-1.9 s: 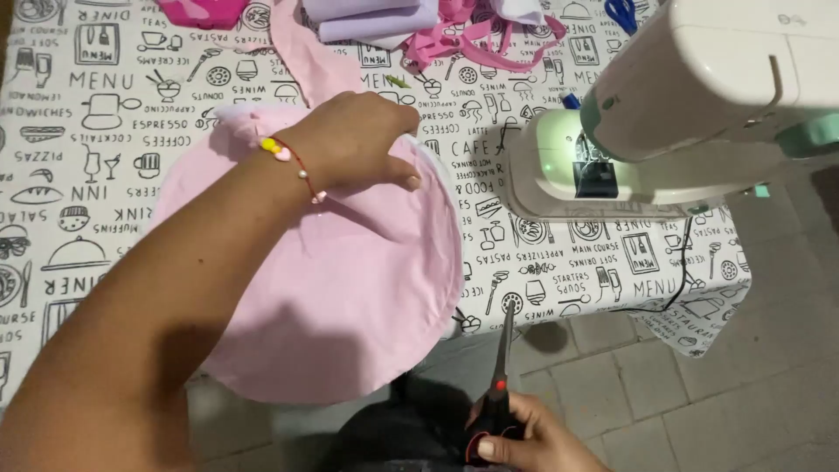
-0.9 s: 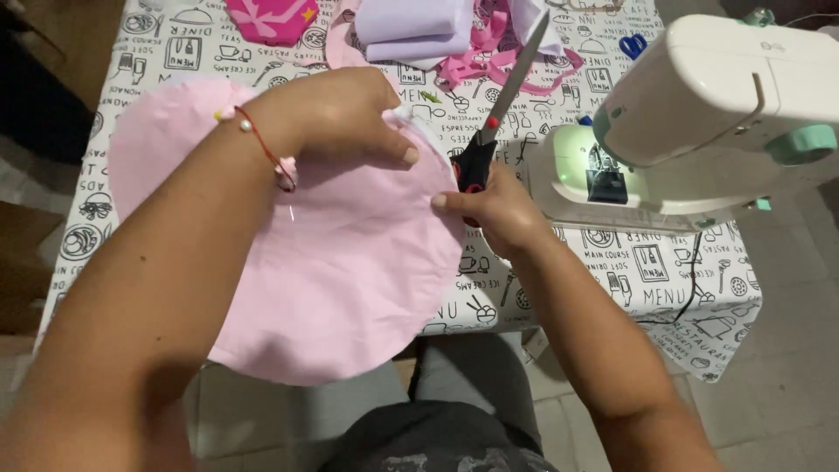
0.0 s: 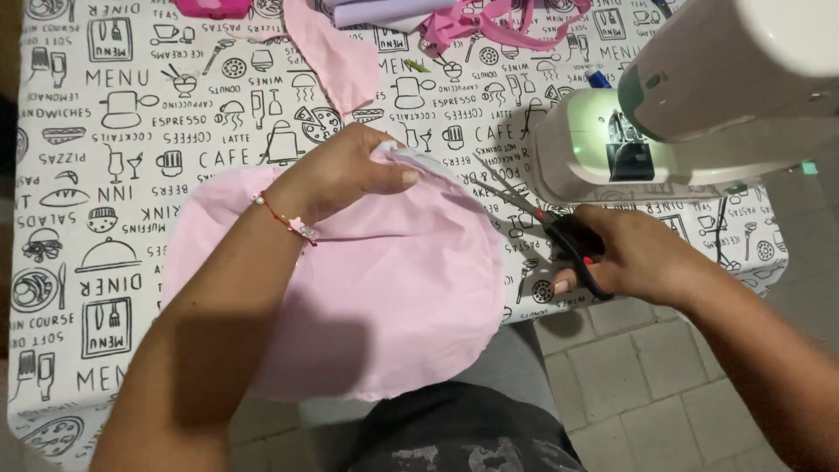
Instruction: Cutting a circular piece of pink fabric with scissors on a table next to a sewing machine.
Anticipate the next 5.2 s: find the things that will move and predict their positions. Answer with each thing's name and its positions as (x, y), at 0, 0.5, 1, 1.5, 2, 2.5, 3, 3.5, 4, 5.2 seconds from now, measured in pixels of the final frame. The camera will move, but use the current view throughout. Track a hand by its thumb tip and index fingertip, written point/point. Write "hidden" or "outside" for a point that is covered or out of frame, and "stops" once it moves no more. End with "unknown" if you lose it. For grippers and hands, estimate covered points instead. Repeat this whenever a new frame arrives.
round pink fabric piece: (347, 278) (347, 275) (348, 272) (348, 274) (349, 274) (352, 276) (364, 272) (370, 277) stops
black and red scissors: (543, 218) (507, 212) (502, 213) (495, 210) (502, 212) (500, 211) (518, 224) (522, 226) (512, 223) (517, 218)
left hand: (421, 181)/(421, 174) (429, 183)/(426, 175) (424, 174)/(422, 169) (421, 187)/(422, 181) (431, 192)/(433, 180) (436, 206)/(435, 198) (407, 204)/(418, 165) (448, 207)/(441, 195) (458, 215)/(450, 210) (452, 230)/(457, 203)
right hand: (551, 289)/(576, 250) (518, 274)/(545, 241) (512, 272)/(533, 248) (509, 270)/(529, 240) (521, 263)/(535, 240) (534, 258)/(545, 237) (529, 280)/(556, 261) (529, 279)/(557, 257) (522, 281)/(544, 250) (552, 260)/(550, 234)

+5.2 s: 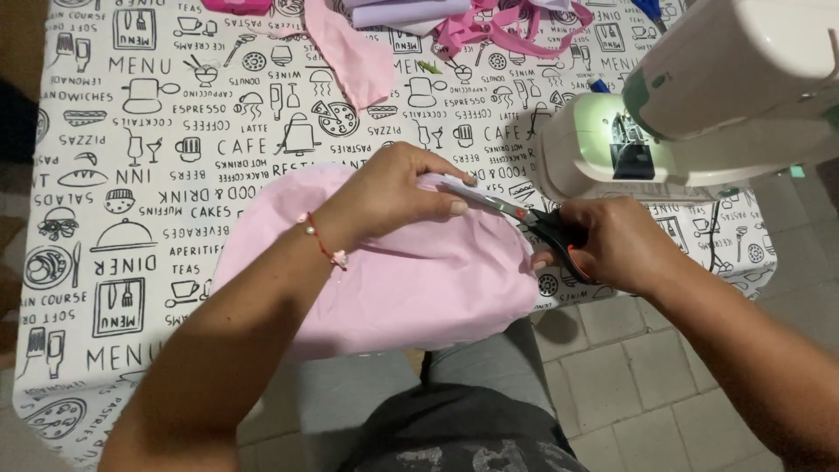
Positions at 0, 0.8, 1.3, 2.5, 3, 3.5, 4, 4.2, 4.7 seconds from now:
round pink fabric piece: (383, 266) (394, 271) (401, 278) (382, 267) (371, 264) (398, 268) stops
left hand: (467, 220)/(470, 196) (456, 215)/(447, 203) (458, 226)/(460, 204) (363, 203)/(366, 192) (384, 175)/(383, 165) (433, 202)/(423, 198) (441, 204)/(435, 201) (446, 210)/(443, 205) (444, 215)/(445, 205)
right hand: (557, 256)/(554, 231) (546, 277)/(568, 258) (529, 280)/(553, 249) (538, 276)/(572, 254) (526, 283)/(565, 266) (524, 282)/(558, 258) (528, 272)/(559, 251) (517, 280)/(542, 248) (524, 273)/(552, 246)

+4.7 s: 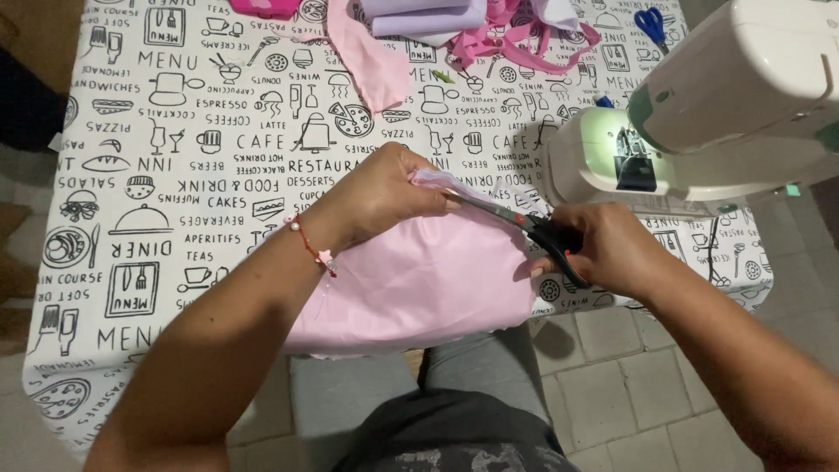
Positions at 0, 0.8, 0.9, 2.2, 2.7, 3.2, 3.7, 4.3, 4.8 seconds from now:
round pink fabric piece: (406, 269) (403, 279) (402, 279) (379, 282) (376, 283) (377, 286) (384, 285) (378, 272) (336, 268)
black and red scissors: (523, 222) (511, 215) (511, 213) (510, 220) (511, 223) (505, 223) (505, 222) (516, 223) (513, 223)
left hand: (453, 214)/(454, 204) (475, 225)/(468, 219) (478, 225)/(473, 213) (437, 216)/(424, 221) (437, 218)/(417, 225) (449, 217)/(430, 231) (448, 228)/(448, 214) (395, 224)/(394, 199) (333, 137)/(356, 149)
right hand: (527, 276)/(554, 250) (517, 273)/(546, 238) (524, 267)/(553, 238) (520, 278)/(546, 238) (517, 287)/(540, 252) (521, 279)/(541, 239) (517, 278)/(546, 243) (521, 278)/(560, 250) (506, 277)/(552, 266)

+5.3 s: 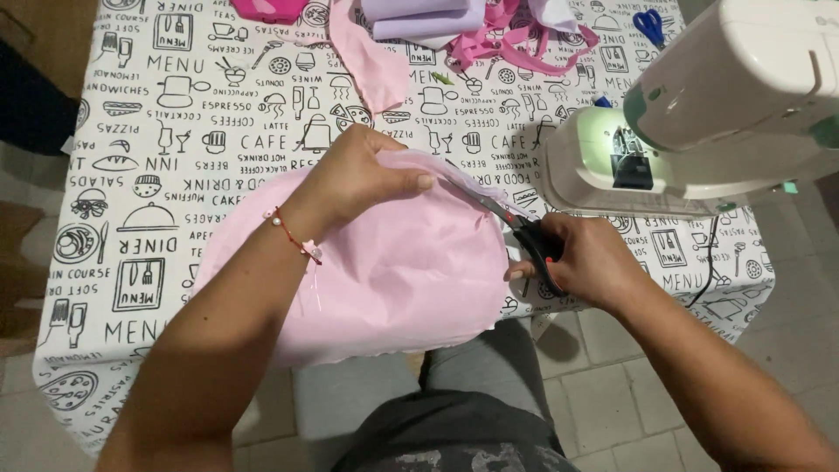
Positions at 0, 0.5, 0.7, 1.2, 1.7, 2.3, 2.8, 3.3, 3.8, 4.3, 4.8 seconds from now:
black and red scissors: (513, 220) (508, 218) (506, 217) (502, 211) (499, 208) (495, 205) (513, 209) (519, 216) (515, 217) (514, 213) (508, 207)
left hand: (449, 189)/(440, 181) (445, 190)/(432, 187) (452, 192)/(439, 189) (433, 194)/(429, 189) (429, 205)/(430, 198) (444, 215)/(444, 199) (345, 197)/(348, 182) (352, 142)/(354, 144) (404, 190)/(398, 182) (404, 197)/(399, 185) (413, 199)/(413, 183)
right hand: (509, 276)/(541, 258) (508, 272)/(539, 253) (504, 275)/(534, 254) (505, 265)/(536, 250) (498, 264)/(535, 238) (499, 268)/(535, 238) (513, 264)/(550, 247) (517, 269)/(547, 258) (516, 275)/(540, 248) (517, 275)/(546, 252) (511, 266)/(541, 242)

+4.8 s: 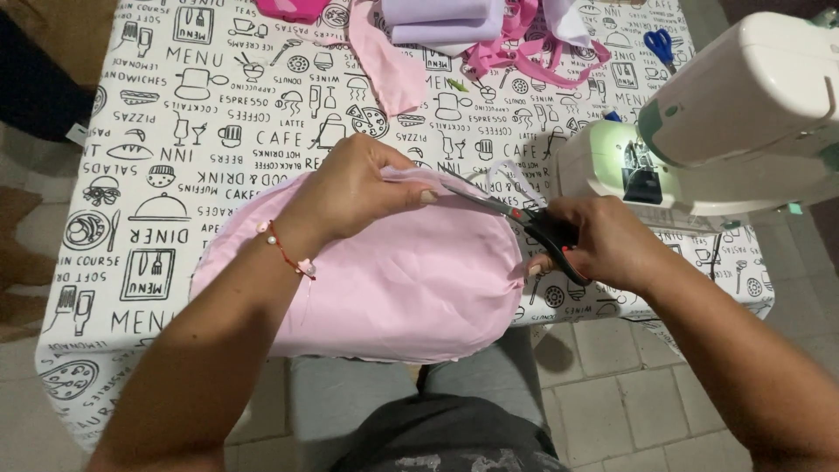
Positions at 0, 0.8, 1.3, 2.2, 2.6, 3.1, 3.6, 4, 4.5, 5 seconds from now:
round pink fabric piece: (367, 265) (366, 269) (365, 275) (369, 277) (375, 266) (346, 252) (369, 267) stops
left hand: (429, 202)/(429, 186) (441, 214)/(442, 198) (447, 219)/(447, 205) (455, 228)/(456, 211) (400, 201)/(406, 155) (345, 139)/(346, 166) (430, 182)/(427, 161) (440, 194)/(441, 183) (443, 191)/(449, 177) (444, 195)/(452, 181)
right hand: (521, 274)/(551, 251) (525, 274)/(552, 251) (528, 269)/(553, 248) (526, 264)/(546, 234) (538, 261)/(551, 238) (528, 270)/(552, 257) (526, 280)/(550, 269) (523, 288)/(550, 258) (523, 287)/(550, 255) (528, 280)/(554, 263)

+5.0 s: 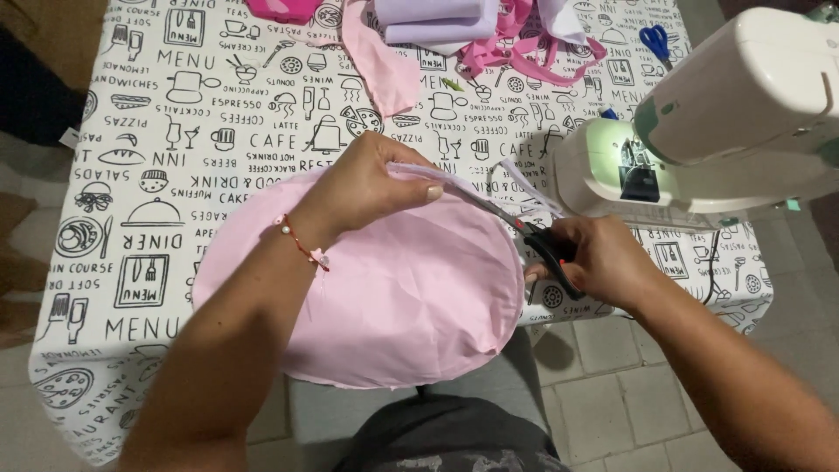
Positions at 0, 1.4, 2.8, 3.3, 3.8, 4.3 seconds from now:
round pink fabric piece: (364, 275) (363, 285) (335, 253) (378, 266) (370, 266) (369, 267)
black and red scissors: (520, 227) (505, 202) (513, 246) (528, 250) (521, 224) (529, 226)
left hand: (440, 197)/(447, 182) (442, 206)/(447, 188) (350, 139)/(335, 108) (456, 190)/(453, 176) (464, 199)/(471, 186) (463, 196)/(472, 184)
right hand: (526, 280)/(552, 263) (531, 249)/(542, 225) (506, 291)/(538, 286) (533, 296)/(554, 288) (518, 275)/(550, 258) (528, 272)/(553, 258)

